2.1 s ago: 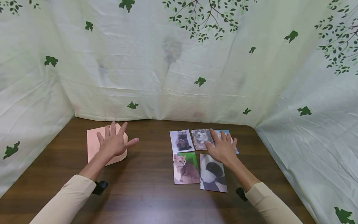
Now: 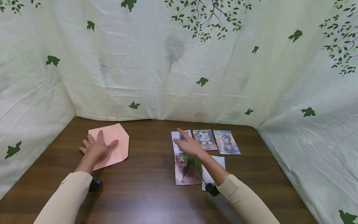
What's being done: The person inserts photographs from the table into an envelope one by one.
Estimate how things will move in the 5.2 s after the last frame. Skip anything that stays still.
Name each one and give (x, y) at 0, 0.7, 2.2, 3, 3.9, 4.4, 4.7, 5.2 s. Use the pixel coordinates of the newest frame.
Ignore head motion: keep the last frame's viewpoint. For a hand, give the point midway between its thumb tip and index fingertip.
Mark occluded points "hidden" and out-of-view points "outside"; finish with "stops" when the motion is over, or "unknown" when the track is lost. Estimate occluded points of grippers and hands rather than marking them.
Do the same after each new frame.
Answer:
pink envelope: (109, 146) (109, 146) (109, 146) (109, 148) (121, 149) (131, 150) (135, 151) (145, 151)
left hand: (104, 136) (106, 138) (104, 141) (104, 143) (119, 141) (128, 142) (133, 143) (142, 143)
right hand: (170, 133) (162, 134) (153, 137) (155, 137) (169, 131) (179, 130) (188, 129) (208, 126)

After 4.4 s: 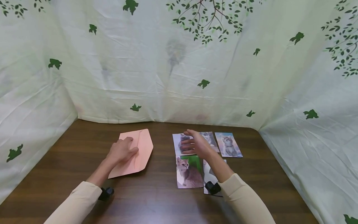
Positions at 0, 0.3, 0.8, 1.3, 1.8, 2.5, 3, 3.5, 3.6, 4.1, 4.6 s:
pink envelope: (132, 152) (137, 153) (146, 154) stops
left hand: (129, 144) (134, 145) (143, 145) stops
right hand: (180, 132) (189, 131) (209, 128) (227, 129) (239, 133) (244, 139) (245, 143) (243, 145) (243, 145) (240, 146) (238, 147)

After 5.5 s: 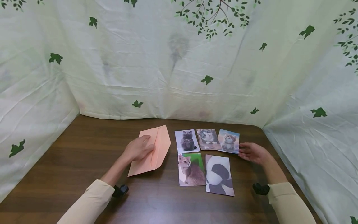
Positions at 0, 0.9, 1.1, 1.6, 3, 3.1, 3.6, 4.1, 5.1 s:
kitten photo with blue background: (229, 141) (228, 140) (228, 140) (231, 140) (236, 135) (234, 135) (228, 135) (221, 134) (204, 135)
right hand: (234, 145) (230, 143) (231, 143) (235, 142) (240, 139) (239, 139) (233, 137) (226, 136) (208, 135)

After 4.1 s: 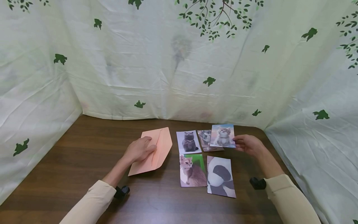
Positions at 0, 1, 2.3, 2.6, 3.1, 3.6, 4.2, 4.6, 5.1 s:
kitten photo with blue background: (223, 136) (206, 136) (189, 133) (185, 135) (179, 139) (173, 142) (169, 142) (167, 142) (166, 143)
right hand: (227, 138) (210, 136) (194, 132) (190, 132) (183, 135) (178, 137) (173, 138) (171, 138) (169, 138)

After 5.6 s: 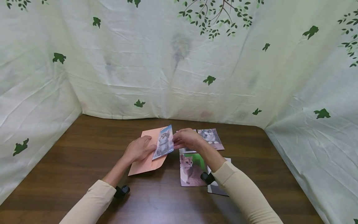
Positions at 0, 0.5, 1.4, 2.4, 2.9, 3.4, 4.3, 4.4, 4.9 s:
kitten photo with blue background: (164, 142) (162, 143) (161, 144) (159, 146) (157, 148) stops
right hand: (167, 139) (163, 140) (160, 143) (157, 144) stops

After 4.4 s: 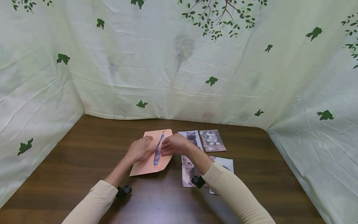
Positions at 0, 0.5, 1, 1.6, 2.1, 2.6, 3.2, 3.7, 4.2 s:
right hand: (157, 143) (157, 143) (166, 138) (186, 135) (198, 134) (213, 135) (224, 141) (228, 147) (231, 154)

